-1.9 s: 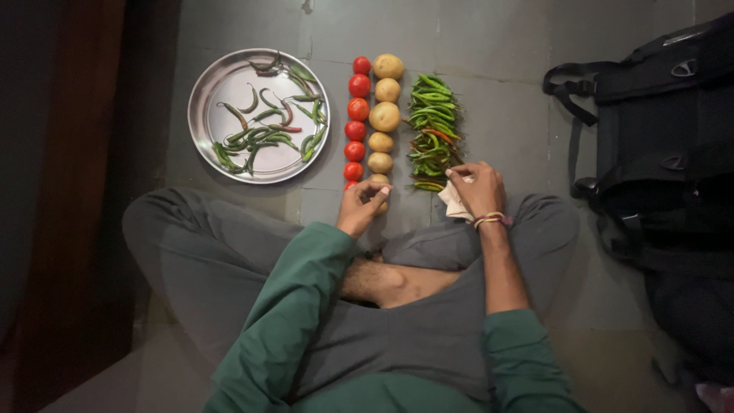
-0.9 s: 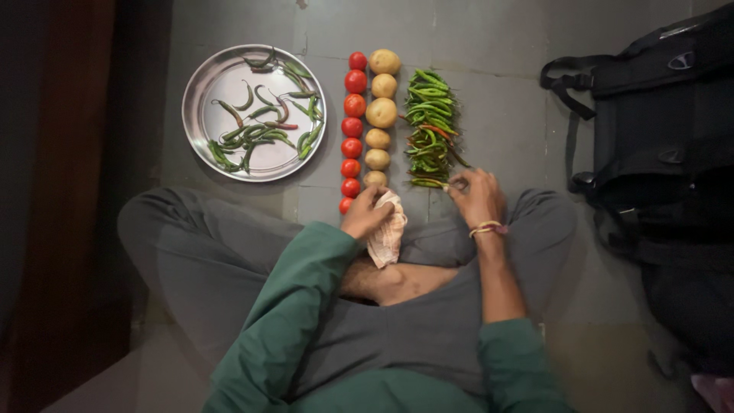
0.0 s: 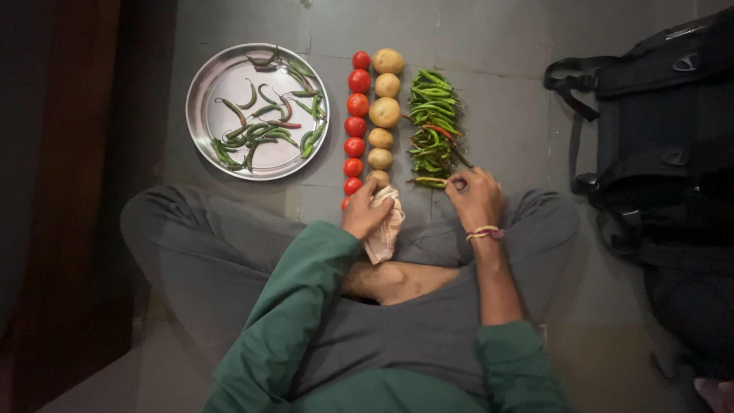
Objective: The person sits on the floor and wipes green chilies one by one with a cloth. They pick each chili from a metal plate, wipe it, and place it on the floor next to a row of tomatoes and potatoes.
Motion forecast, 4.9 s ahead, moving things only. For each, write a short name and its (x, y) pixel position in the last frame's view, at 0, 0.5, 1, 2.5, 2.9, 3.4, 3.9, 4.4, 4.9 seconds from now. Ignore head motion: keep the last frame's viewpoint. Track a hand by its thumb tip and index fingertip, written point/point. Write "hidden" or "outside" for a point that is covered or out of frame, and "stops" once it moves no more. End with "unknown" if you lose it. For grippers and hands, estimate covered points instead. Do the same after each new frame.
beige cloth: (384, 226) (382, 224) (381, 224) (392, 199) (406, 201) (423, 192) stops
yellowish green chili: (429, 180) (459, 163) (428, 183) (436, 187) stops
slender green chili: (250, 156) (250, 156) (250, 156) (250, 156) (250, 156) hidden hidden hidden (250, 135)
left hand: (390, 200)/(387, 189) (389, 196)/(385, 187) (390, 196)/(385, 188) (375, 184)/(371, 174) (380, 183)/(377, 177) (272, 151)/(275, 142) (247, 156)/(247, 151) (262, 156)/(255, 147) (268, 149)/(262, 140)
right hand: (449, 183)/(453, 183) (473, 176)/(480, 175) (452, 176)/(460, 183) (388, 219)/(402, 175) (416, 195)/(403, 184) (430, 186)/(425, 176) stops

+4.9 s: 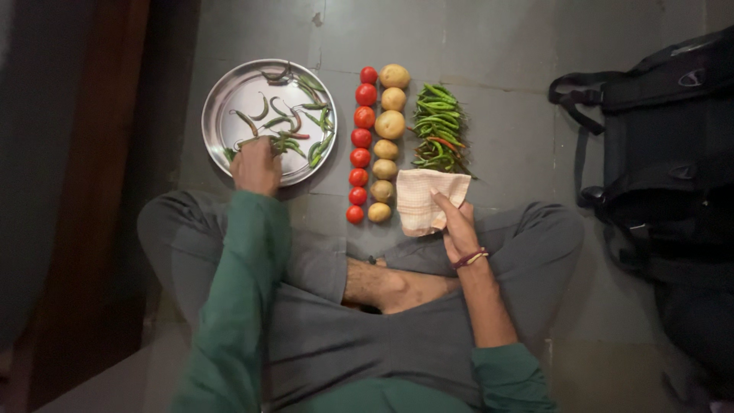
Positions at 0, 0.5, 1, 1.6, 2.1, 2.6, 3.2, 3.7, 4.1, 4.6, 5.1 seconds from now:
beige cloth: (429, 201) (413, 192) (398, 197) (437, 186) (395, 195) (449, 185) (401, 196) (430, 192) (410, 183) (420, 200) (410, 190)
slender green chili: (259, 141) (389, 176) (401, 196) (402, 188) (399, 191) (408, 195) (404, 191) (402, 188) (400, 185) (397, 182) (394, 179)
left hand: (277, 155)/(271, 146) (376, 191)/(380, 187) (395, 204)/(396, 201) (391, 195)/(390, 191) (389, 200)/(393, 197) (397, 202)/(398, 198) (396, 211)/(399, 203) (397, 201)/(399, 198) (387, 196)/(393, 195) (398, 209)/(398, 203) (382, 190)/(385, 191)
right hand: (435, 193)/(431, 183) (421, 191)/(412, 177) (394, 213)/(399, 184) (435, 185)/(445, 173) (396, 207)/(397, 193) (449, 179)/(456, 172) (401, 204)/(404, 185) (432, 192)/(438, 180) (419, 194)/(413, 185) (422, 195)/(424, 187) (407, 203)/(409, 194)

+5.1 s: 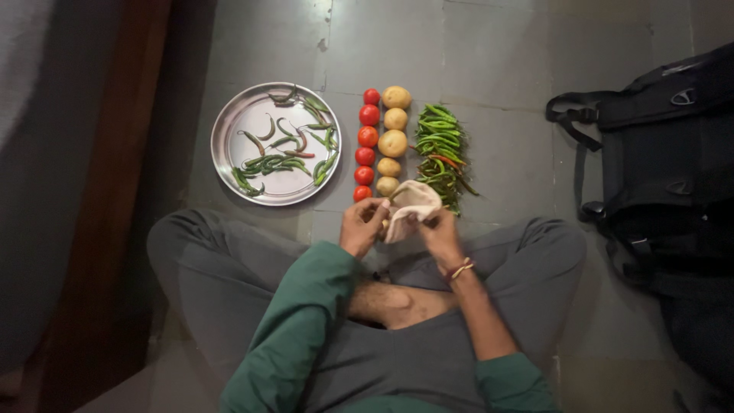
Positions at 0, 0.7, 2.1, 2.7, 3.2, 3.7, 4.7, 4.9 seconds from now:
beige cloth: (413, 205) (432, 210) (432, 205) (402, 212) (431, 207) (414, 208) (426, 211) (427, 207)
left hand: (385, 205)/(389, 205) (404, 222)/(404, 219) (401, 221)/(404, 221) (400, 218)/(403, 215) (405, 222)/(408, 219) (397, 209)/(401, 219) (403, 223)/(404, 219) (403, 219)/(404, 216)
right hand: (411, 218)/(412, 209) (431, 208)/(437, 195) (433, 210)/(436, 194) (403, 223)/(403, 207) (429, 210)/(435, 197) (419, 214)/(412, 204) (424, 209)/(432, 200) (427, 210)/(433, 198)

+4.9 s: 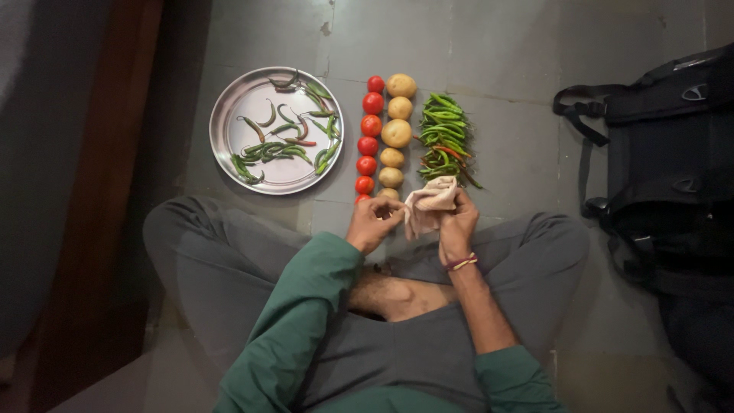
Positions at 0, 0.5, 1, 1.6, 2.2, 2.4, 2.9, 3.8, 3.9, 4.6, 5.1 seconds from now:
beige cloth: (429, 201) (400, 205) (436, 194) (451, 227) (413, 248) (424, 243) (456, 231) (475, 204) (489, 203) (440, 223) (431, 226)
slender green chili: hidden hidden hidden (406, 188) (405, 197) (407, 193) (435, 200) (437, 198) (437, 198) hidden hidden
left hand: (404, 212)/(405, 209) (402, 218)/(404, 209) (405, 214)/(404, 216) (396, 198)/(401, 203) (399, 203)/(404, 204) (402, 205)/(405, 195) (387, 197)/(390, 193) (389, 198)/(393, 195) (389, 198)/(392, 195) (306, 165)/(301, 158) (246, 136)/(245, 117)
right hand: (429, 204)/(435, 192) (409, 213)/(407, 192) (445, 197)/(452, 180) (452, 204)/(438, 205) (404, 211)/(404, 214) (420, 205)/(424, 204) (452, 193)/(459, 191) (512, 180)/(468, 179) (517, 186)/(476, 171) (448, 225)/(428, 211) (425, 229)/(428, 206)

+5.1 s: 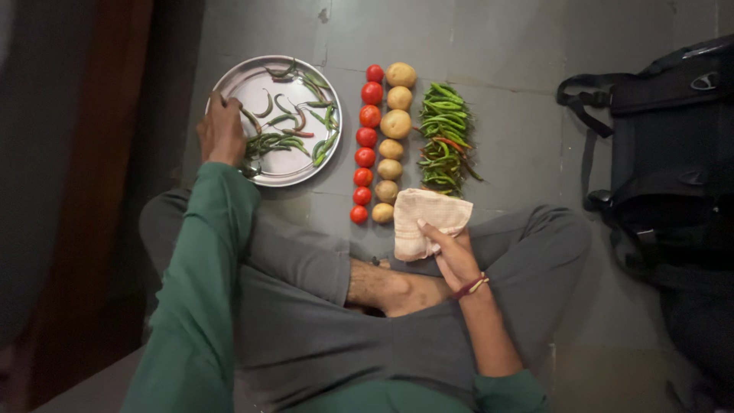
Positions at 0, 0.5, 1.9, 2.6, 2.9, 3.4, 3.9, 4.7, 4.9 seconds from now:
beige cloth: (429, 221) (427, 218) (405, 199) (421, 196) (405, 200) (423, 190) (420, 194) (423, 200) (445, 191)
curved brownish green chili: (251, 118) (252, 116) hidden (401, 181) (400, 180) (398, 180) (395, 179) (405, 191) (407, 194)
left hand: (239, 126)/(238, 107) (229, 126)/(231, 118) (402, 217)/(404, 215) (393, 197)/(402, 204) (400, 216)/(397, 206) (400, 214)/(400, 209) (385, 194)/(389, 197) (398, 211)/(403, 206) (396, 205)/(398, 203)
right hand: (422, 224)/(426, 200) (427, 220)/(426, 203) (410, 202)/(414, 189) (427, 199)/(409, 190) (407, 211)/(410, 196) (428, 198)/(435, 186) (429, 196)/(416, 181) (428, 197)/(433, 188) (446, 194)/(453, 182)

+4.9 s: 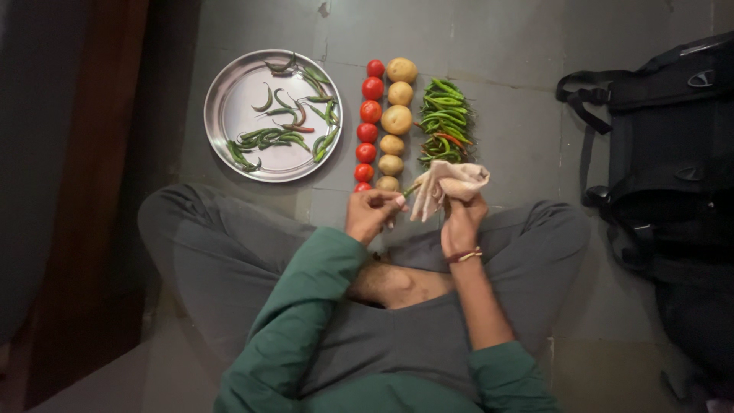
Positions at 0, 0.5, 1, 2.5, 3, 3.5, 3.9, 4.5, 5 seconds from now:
beige cloth: (447, 186) (408, 198) (426, 191) (418, 192) (416, 200) (446, 184) (404, 200) (426, 197) (413, 195)
left hand: (399, 200)/(401, 199) (405, 208)/(407, 200) (408, 216)/(408, 215) (399, 200)/(400, 202) (409, 215)/(413, 200) (405, 201)/(403, 199) (400, 202)/(403, 193) (406, 211)/(405, 212) (399, 198)/(403, 196)
right hand: (449, 189)/(455, 177) (409, 211)/(406, 196) (429, 198)/(419, 190) (434, 194)/(423, 187) (422, 203)/(425, 183) (455, 185)/(457, 174) (406, 203)/(404, 182) (439, 195)/(440, 184) (430, 188)/(409, 180)

